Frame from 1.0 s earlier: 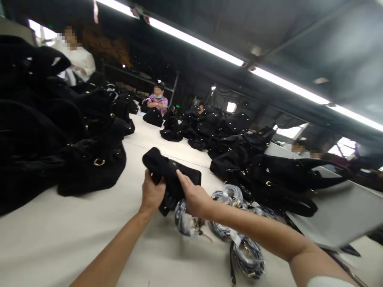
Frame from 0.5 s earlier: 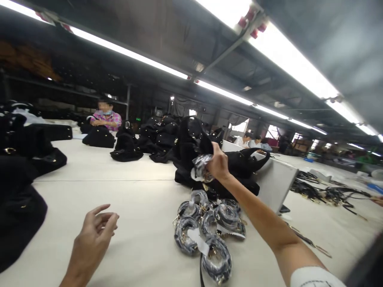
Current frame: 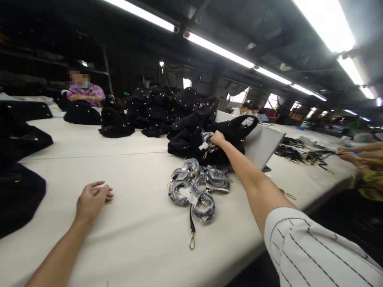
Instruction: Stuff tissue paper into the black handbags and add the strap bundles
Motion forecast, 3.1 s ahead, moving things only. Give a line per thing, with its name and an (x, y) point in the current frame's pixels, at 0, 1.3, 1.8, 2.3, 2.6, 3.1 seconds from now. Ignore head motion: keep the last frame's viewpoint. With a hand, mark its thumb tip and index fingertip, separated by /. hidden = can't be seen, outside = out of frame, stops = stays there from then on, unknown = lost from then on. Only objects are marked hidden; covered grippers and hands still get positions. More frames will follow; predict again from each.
coiled strap bundle in plastic: (208, 143) (155, 141) (149, 142) (129, 201) (128, 182) (131, 185)
black handbag: hidden (151, 127) (150, 126) (117, 159) (111, 154) (97, 164)
right hand: (208, 140)/(215, 137) (153, 137)/(153, 137) (150, 138)/(150, 137) (140, 187)/(126, 188) (138, 179)/(133, 163) (147, 177)/(132, 175)

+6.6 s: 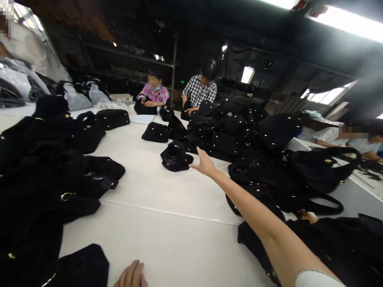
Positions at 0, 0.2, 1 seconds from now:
black handbag: (176, 157) (172, 158) outside
right hand: (191, 165)/(196, 148) (175, 156)/(176, 154) unknown

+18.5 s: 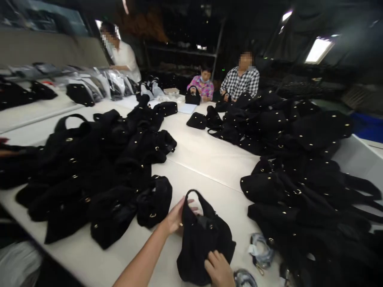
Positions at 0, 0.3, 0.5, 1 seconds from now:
black handbag: (205, 243) (211, 286) (212, 284) (209, 272)
left hand: (183, 199)/(191, 206) (210, 267)/(210, 260) (214, 274)/(212, 256) (201, 257)/(197, 245)
right hand: (217, 266)/(206, 265) outside outside/(218, 281) outside/(232, 276)

